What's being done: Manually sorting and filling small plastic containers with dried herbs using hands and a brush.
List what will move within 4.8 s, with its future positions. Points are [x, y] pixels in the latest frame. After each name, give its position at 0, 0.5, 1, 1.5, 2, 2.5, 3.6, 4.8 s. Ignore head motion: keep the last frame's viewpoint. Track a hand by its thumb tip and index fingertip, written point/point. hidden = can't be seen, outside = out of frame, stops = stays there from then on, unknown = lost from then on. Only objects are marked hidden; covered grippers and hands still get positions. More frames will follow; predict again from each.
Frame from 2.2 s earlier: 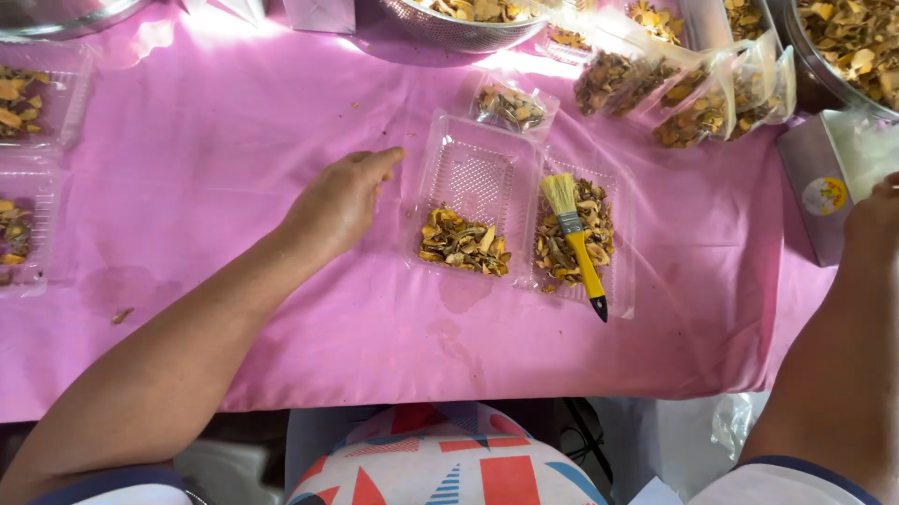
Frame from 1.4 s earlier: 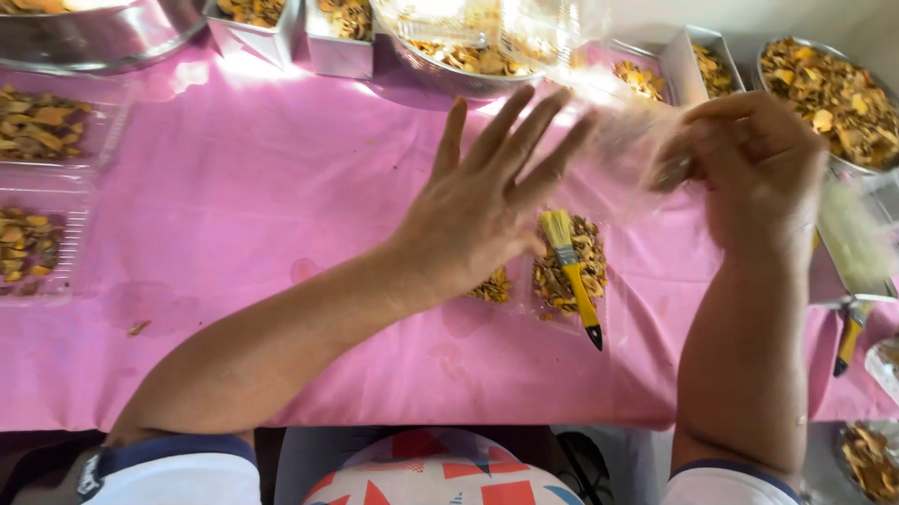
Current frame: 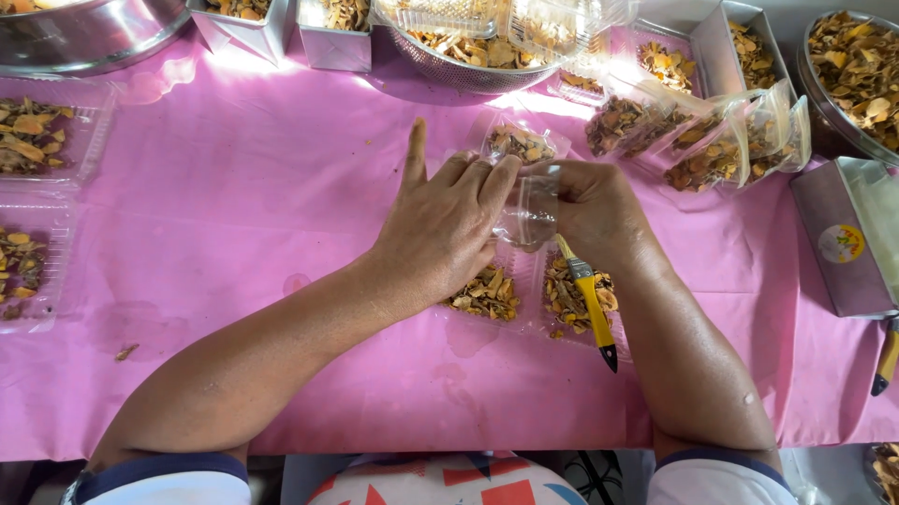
small clear plastic bag: [525, 210] [526, 225] [485, 218] [349, 206] [347, 208] [484, 234] [516, 205] [529, 201]
bunch of dried yellow-brown herb slices: [486, 293] [486, 293] [486, 293] [468, 289] [486, 244] [476, 234] [468, 294] [468, 294]
left hand: [485, 242]/[513, 160] [504, 276]/[518, 160] [443, 222]/[459, 182] [423, 241]/[447, 178] [411, 240]/[437, 182] [443, 263]/[460, 195] [523, 278]/[527, 152] [525, 271]/[522, 144]
right hand: [513, 200]/[507, 180] [504, 210]/[506, 214] [527, 207]/[513, 193] [493, 285]/[482, 283] [506, 244]/[488, 233] [484, 243]/[480, 223] [534, 199]/[526, 199] [526, 242]/[488, 217]

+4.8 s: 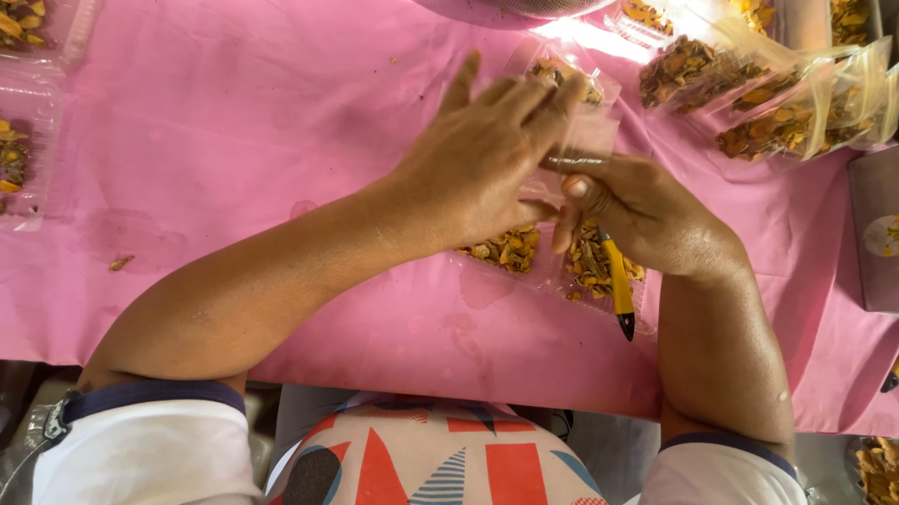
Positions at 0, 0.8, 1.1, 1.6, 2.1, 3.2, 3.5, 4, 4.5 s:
small clear plastic bag: [579, 147] [498, 152] [491, 150] [492, 153] [545, 144] [517, 140] [508, 132] [550, 164] [560, 150]
bunch of dried yellow-brown herb slices: [506, 248] [506, 248] [484, 234] [550, 203] [566, 143] [484, 234] [578, 163] [567, 153] [572, 147]
left hand: [557, 226]/[582, 79] [469, 194]/[476, 78] [423, 174]/[474, 87] [461, 208]/[487, 101] [551, 222]/[547, 107] [482, 187]/[537, 77] [479, 215]/[518, 107] [533, 213]/[555, 111] [548, 206]/[572, 90]
right hand: [571, 193]/[529, 161] [550, 200]/[538, 175] [531, 252]/[488, 222] [543, 189]/[533, 182] [581, 126]/[571, 116] [514, 220]/[493, 215] [560, 175]/[556, 149] [576, 145]/[586, 129] [576, 137]/[601, 123]

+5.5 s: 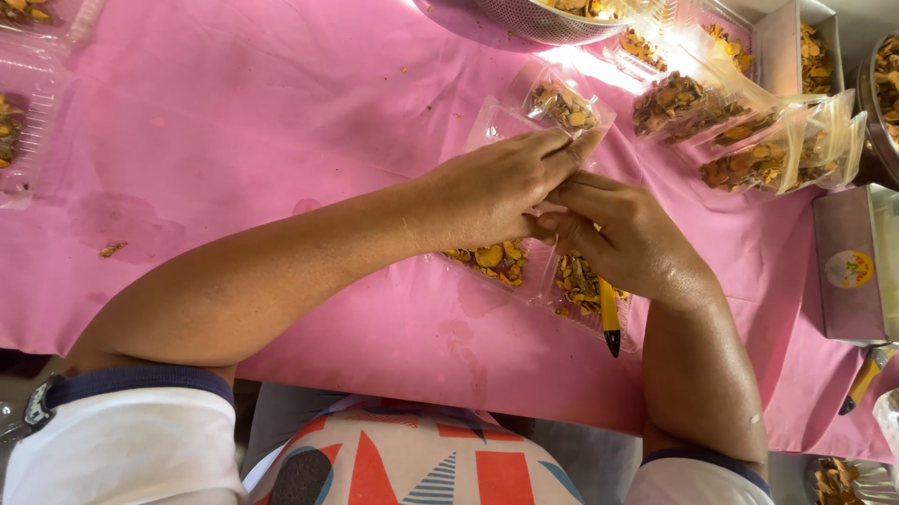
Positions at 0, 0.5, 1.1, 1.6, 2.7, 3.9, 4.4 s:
small clear plastic bag: [555, 196] [586, 172] [544, 215] [554, 220] [548, 164] [475, 177] [487, 171]
bunch of dried yellow-brown herb slices: [489, 260] [489, 260] [489, 260] [489, 260] [489, 260] [489, 260] [542, 207]
left hand: [565, 242]/[608, 121] [563, 156]/[569, 140] [561, 181]/[570, 180] [560, 194]/[566, 196] [543, 215]/[553, 95] [418, 190]/[486, 130] [448, 192]/[474, 165]
right hand: [545, 219]/[533, 206] [624, 198]/[619, 172] [576, 249]/[544, 229] [555, 251]/[519, 231] [580, 164]/[569, 142] [511, 252]/[480, 242] [532, 214]/[532, 193]

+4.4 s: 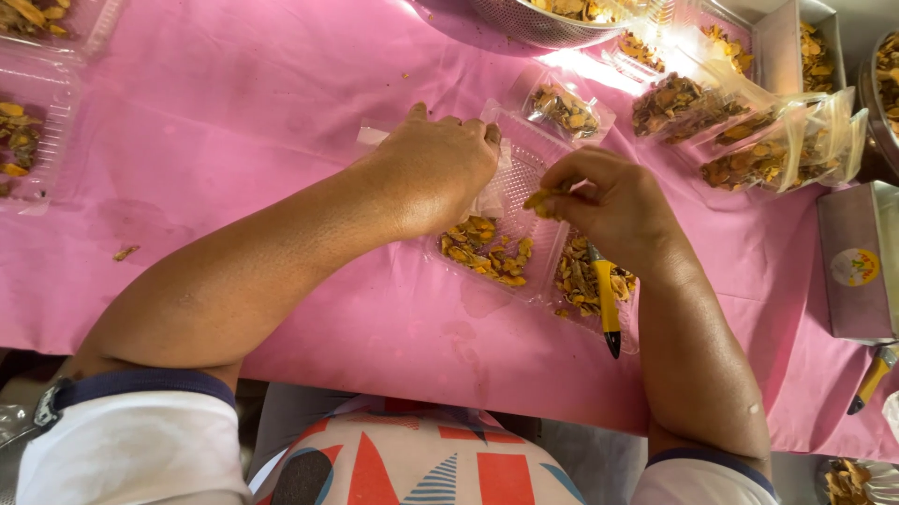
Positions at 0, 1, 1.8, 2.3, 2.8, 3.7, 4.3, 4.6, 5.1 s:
small clear plastic bag: [489, 171] [489, 136] [500, 180] [543, 173] [551, 182] [557, 145] [480, 156] [481, 155] [529, 166]
bunch of dried yellow-brown herb slices: [542, 203] [472, 244] [547, 179] [547, 173] [481, 255] [481, 255] [466, 256] [503, 242] [544, 162]
left hand: [450, 192]/[475, 166] [529, 123]/[503, 126] [471, 203]/[523, 111] [537, 212]/[574, 64] [552, 231]/[597, 67] [505, 166]/[527, 140] [430, 162]/[482, 99] [443, 173]/[485, 99] [490, 196]/[529, 130]
right hand: [534, 213]/[533, 192] [493, 253]/[468, 207] [533, 191]/[530, 164] [557, 170]/[552, 155] [553, 228]/[538, 183] [624, 163]/[632, 130] [484, 273]/[463, 275] [508, 242]/[498, 242] [548, 173]/[559, 150]

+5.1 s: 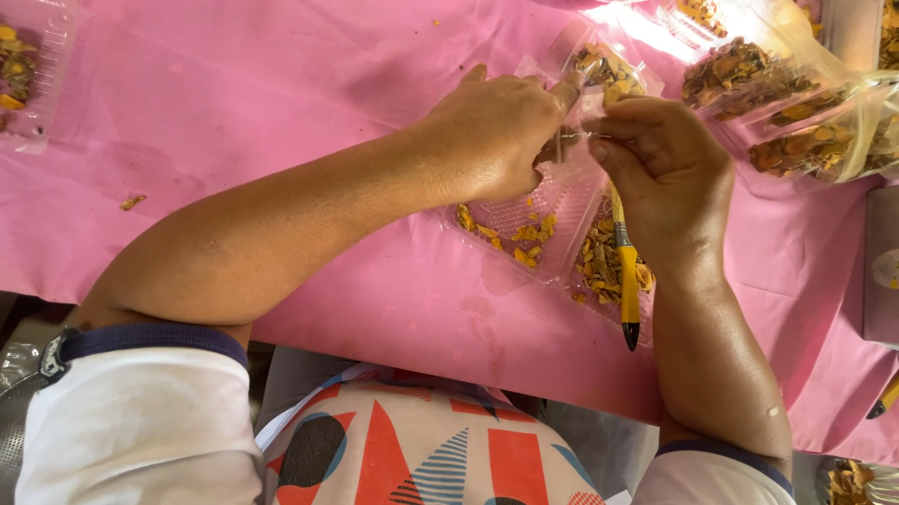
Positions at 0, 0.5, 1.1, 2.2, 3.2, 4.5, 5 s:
small clear plastic bag: [569, 133] [611, 125] [599, 125] [544, 139] [567, 95] [593, 48] [608, 59]
bunch of dried yellow-brown herb slices: [590, 129] [593, 135] [556, 141] hidden [533, 95] [573, 41] hidden
left hand: [523, 165]/[572, 92] [567, 171]/[639, 61] [548, 144]/[603, 84] [497, 169]/[553, 85] [527, 116]/[502, 116] [619, 83]/[538, 70] unknown
right hand: [592, 143]/[609, 117] [659, 148]/[631, 126] [629, 172]/[655, 125] [579, 198]/[574, 191] [529, 198]/[512, 196] [539, 222]/[530, 224] [506, 240]/[473, 219]

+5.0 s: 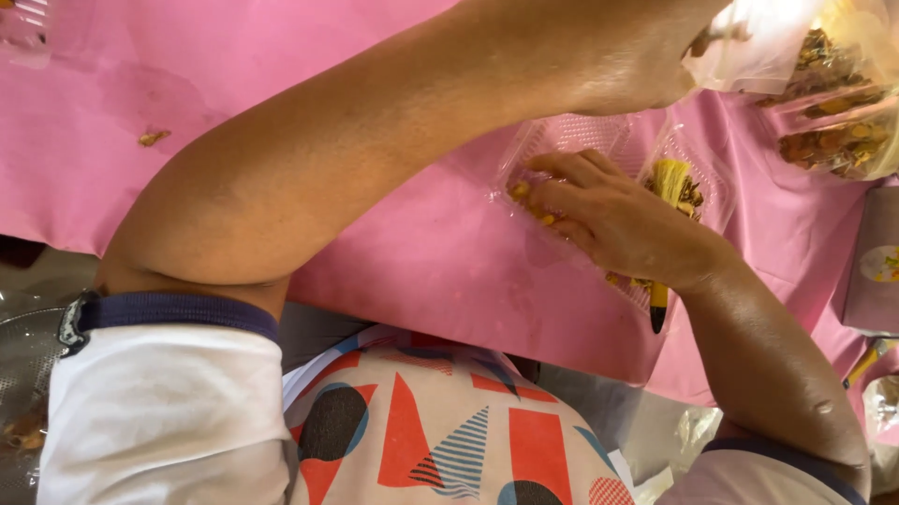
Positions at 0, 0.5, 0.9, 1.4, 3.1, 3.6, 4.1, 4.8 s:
small clear plastic bag: [721, 44] [726, 56] [641, 88] [621, 119] hidden hidden [655, 89] [661, 80]
right hand: [552, 221]/[520, 197] [580, 225]/[533, 189] [548, 241]/[519, 229] [560, 236]/[547, 236] [572, 221]/[584, 221] [558, 212]/[569, 214] [629, 172]/[625, 185] [716, 134]/[726, 132]

